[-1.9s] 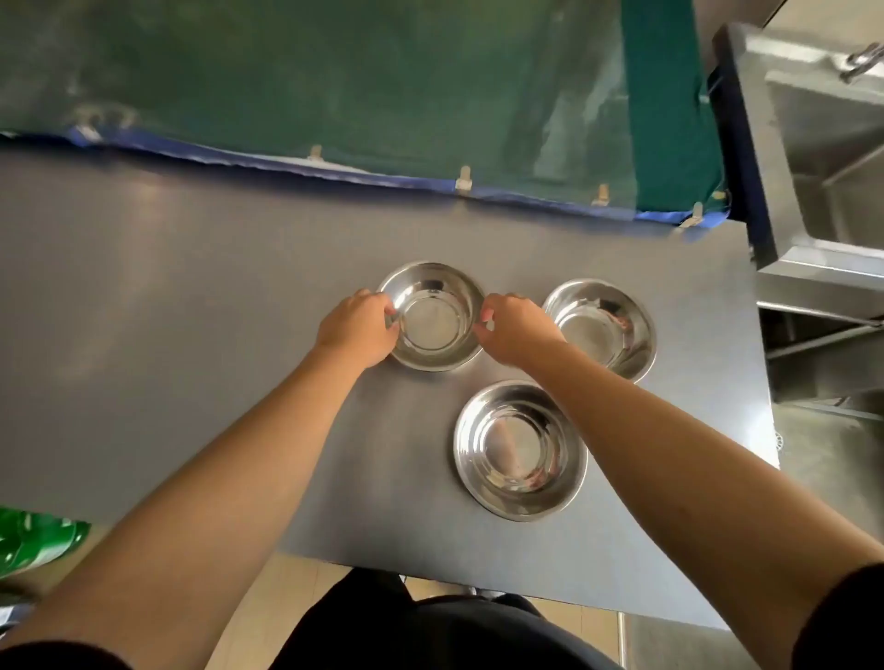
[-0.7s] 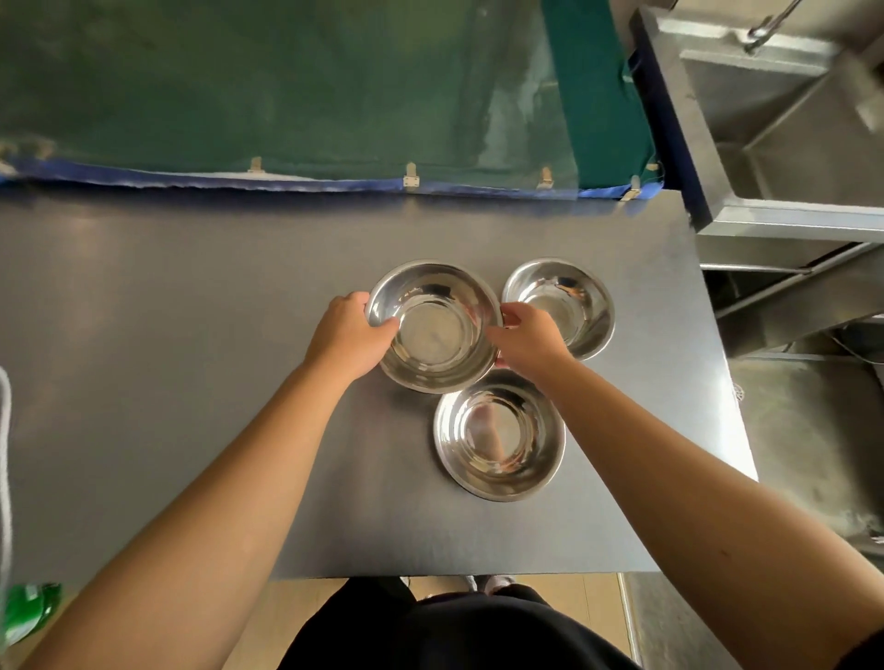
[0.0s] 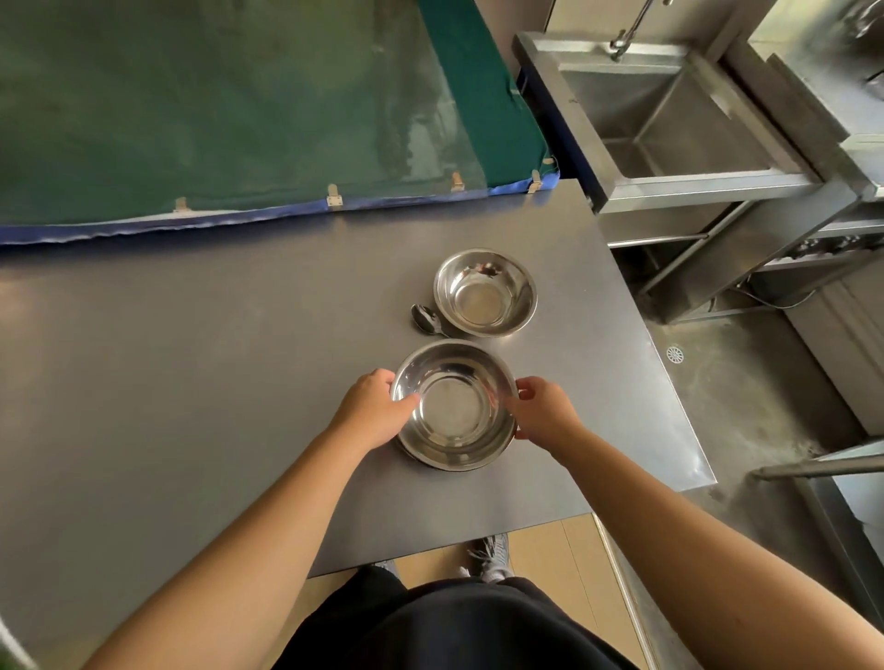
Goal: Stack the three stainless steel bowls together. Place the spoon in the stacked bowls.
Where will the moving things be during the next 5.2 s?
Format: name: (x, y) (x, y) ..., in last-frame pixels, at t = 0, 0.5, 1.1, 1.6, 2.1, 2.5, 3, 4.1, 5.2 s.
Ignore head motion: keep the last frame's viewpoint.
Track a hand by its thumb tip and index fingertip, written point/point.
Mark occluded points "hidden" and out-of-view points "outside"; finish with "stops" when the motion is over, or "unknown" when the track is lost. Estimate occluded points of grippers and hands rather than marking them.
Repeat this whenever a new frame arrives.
stainless steel bowl: (453, 403) (451, 407) (446, 403) (462, 338) (489, 290) (489, 276) (487, 286) (475, 290) (450, 351)
stainless steel bowl: (454, 414) (454, 414) (445, 408) (461, 344) hidden hidden hidden hidden hidden
metal spoon: (430, 323) (430, 323) (430, 323) (430, 323) (430, 323) (430, 323) (430, 323) (446, 326) (474, 347)
left hand: (415, 394)/(403, 389) (414, 402)/(398, 390) (411, 388)/(396, 376) (426, 318)/(414, 316) (459, 270)/(451, 271) (455, 263)/(446, 254) (452, 275)/(446, 271) (423, 291)/(429, 267) (397, 368)/(398, 336)
right hand: (497, 393)/(505, 395) (490, 391)/(499, 403) (483, 387)/(496, 389) (505, 326)/(511, 330) (529, 283)/(534, 296) (529, 271)/(532, 284) (528, 273)/(530, 290) (462, 356)/(465, 350) (503, 383)/(510, 390)

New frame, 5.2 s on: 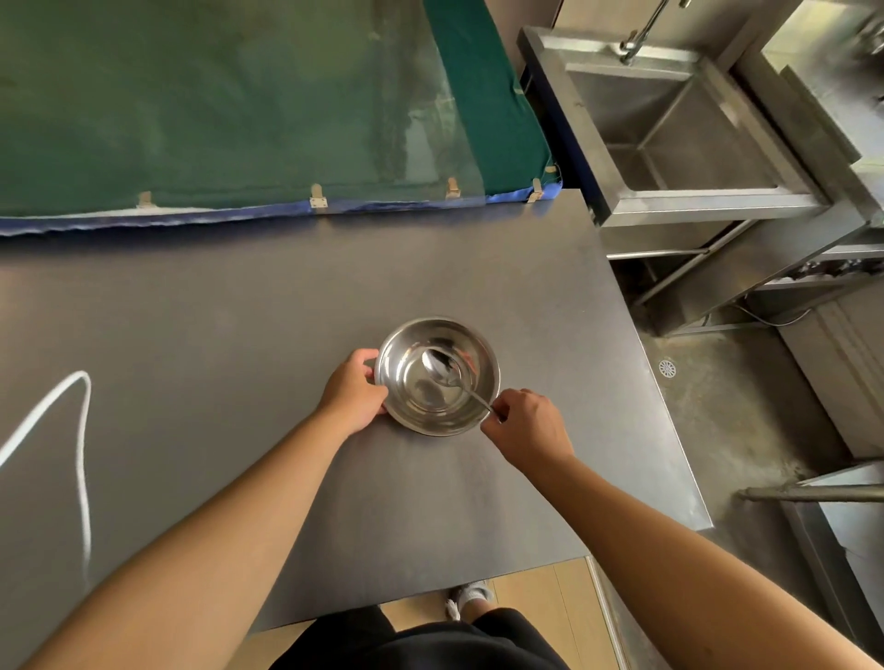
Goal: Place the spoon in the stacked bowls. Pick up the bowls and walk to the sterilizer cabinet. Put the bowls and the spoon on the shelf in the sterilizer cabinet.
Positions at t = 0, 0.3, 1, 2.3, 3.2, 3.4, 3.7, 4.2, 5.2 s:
stainless steel bowl: (437, 376) (440, 382) (441, 389) (745, 460) outside outside hidden hidden hidden
metal spoon: (461, 383) (455, 393) (448, 392) (880, 555) hidden hidden hidden hidden hidden
left hand: (378, 393)/(380, 357) (385, 408)/(382, 375) (400, 384)/(376, 360) (719, 389)/(720, 397) outside unknown
right hand: (492, 417)/(499, 425) (486, 423)/(489, 429) (482, 390)/(492, 384) (825, 496)/(797, 505) outside unknown

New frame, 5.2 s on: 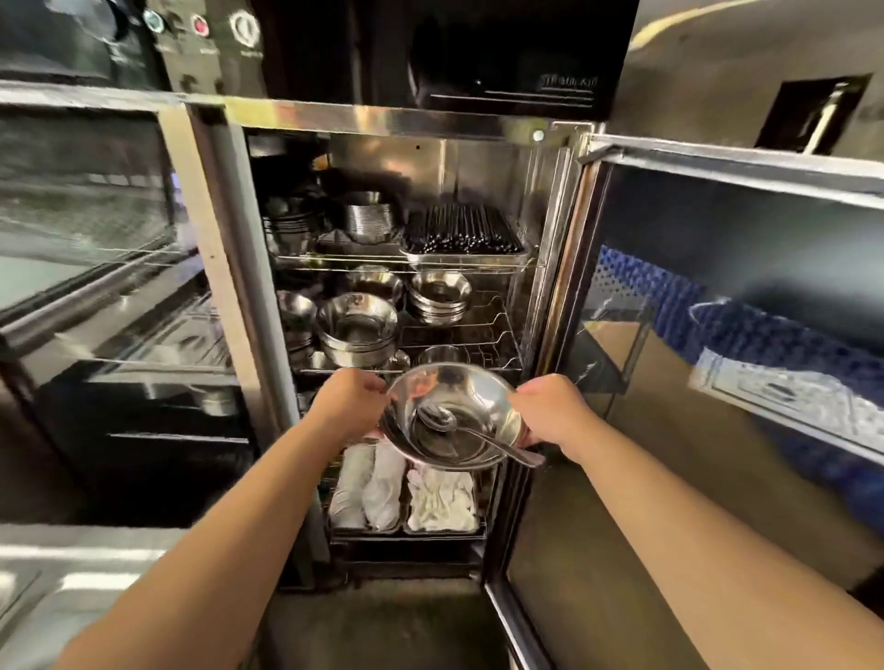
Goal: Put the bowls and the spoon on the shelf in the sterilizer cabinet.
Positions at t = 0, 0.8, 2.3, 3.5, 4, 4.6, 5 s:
stainless steel bowl: (453, 416) (454, 335) (464, 338) stops
metal spoon: (474, 432) (463, 345) (463, 342) (415, 399) (415, 424) (403, 417) (401, 418)
left hand: (399, 396)/(393, 412) (425, 315)/(415, 335) (431, 353)/(427, 336) (389, 396)/(388, 365) stops
right hand: (516, 403)/(520, 420) (486, 327)/(487, 337) (469, 345)/(478, 347) (429, 406)/(434, 418) (421, 419)/(418, 422) (409, 419)/(408, 413) (402, 416)/(400, 421)

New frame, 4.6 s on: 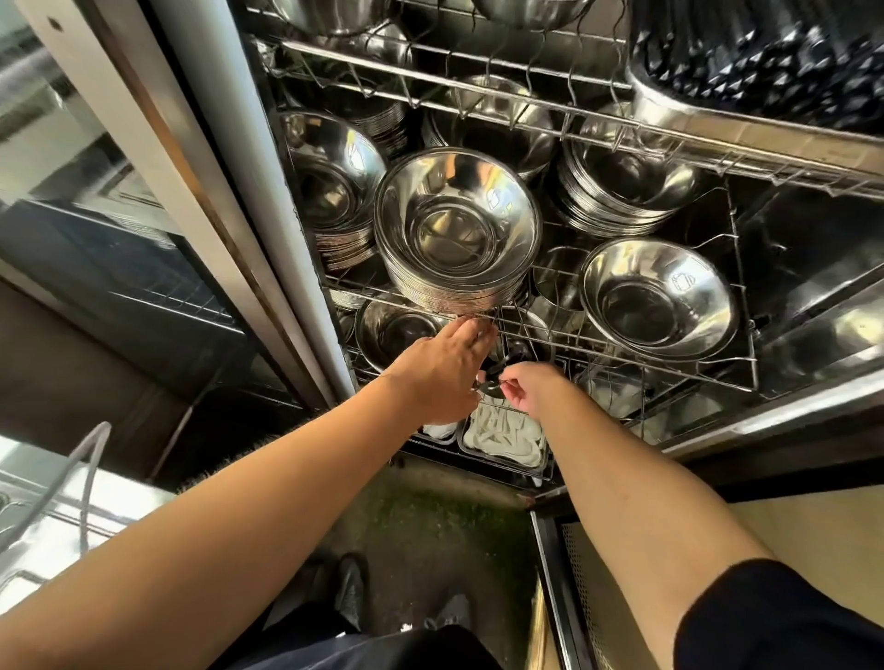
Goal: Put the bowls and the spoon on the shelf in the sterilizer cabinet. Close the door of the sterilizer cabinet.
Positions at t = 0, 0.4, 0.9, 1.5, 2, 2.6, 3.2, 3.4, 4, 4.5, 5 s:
stainless steel bowl: (658, 298) (658, 298) (658, 298) (658, 295) (643, 296) (618, 294) (609, 292) stops
left hand: (483, 385)/(493, 316) (490, 381)/(495, 315) (552, 356)/(546, 314) (643, 332)/(608, 268) (628, 333)/(590, 272) (603, 330)/(558, 268) (592, 333)/(564, 275) (599, 319)/(578, 273) outside/(857, 379) unknown
right hand: (503, 385)/(505, 381) (495, 380)/(489, 383) (574, 390)/(583, 378) (639, 363)/(735, 291) (635, 362)/(723, 297) (603, 359)/(676, 300) (607, 349)/(668, 293) (644, 337)/(673, 306) outside unknown

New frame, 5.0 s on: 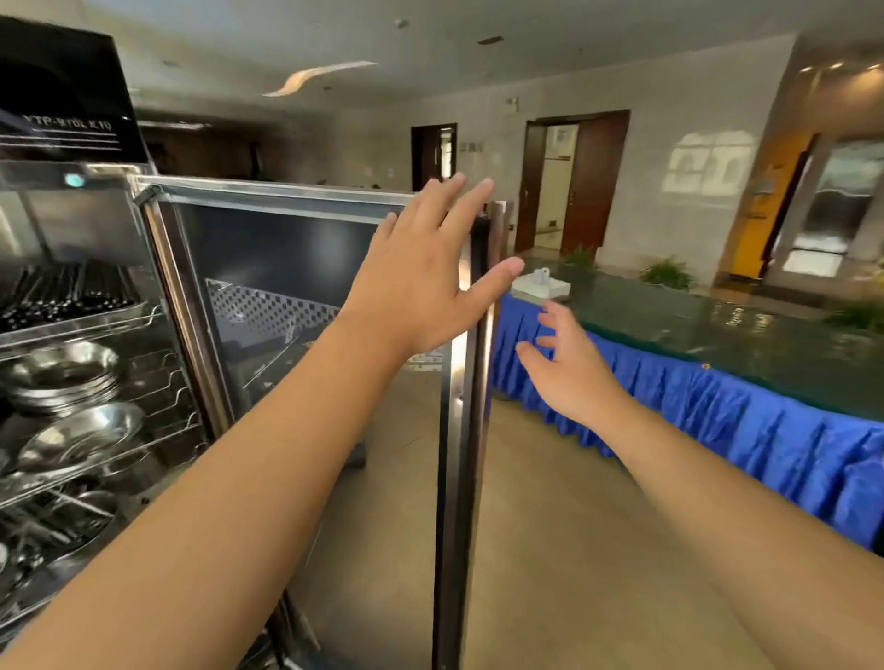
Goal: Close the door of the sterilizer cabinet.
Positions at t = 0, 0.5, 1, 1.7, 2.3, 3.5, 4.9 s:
glass sterilizer cabinet door: (352, 421) (351, 443) (305, 500) (88, 579) (2, 555) (30, 413) (67, 408)
left hand: (516, 258)/(482, 181) (526, 265)/(476, 193) (389, 303)/(315, 222) outside unknown
right hand: (518, 339)/(542, 297) (474, 364)/(476, 341) (384, 409)/(397, 382) outside outside outside outside

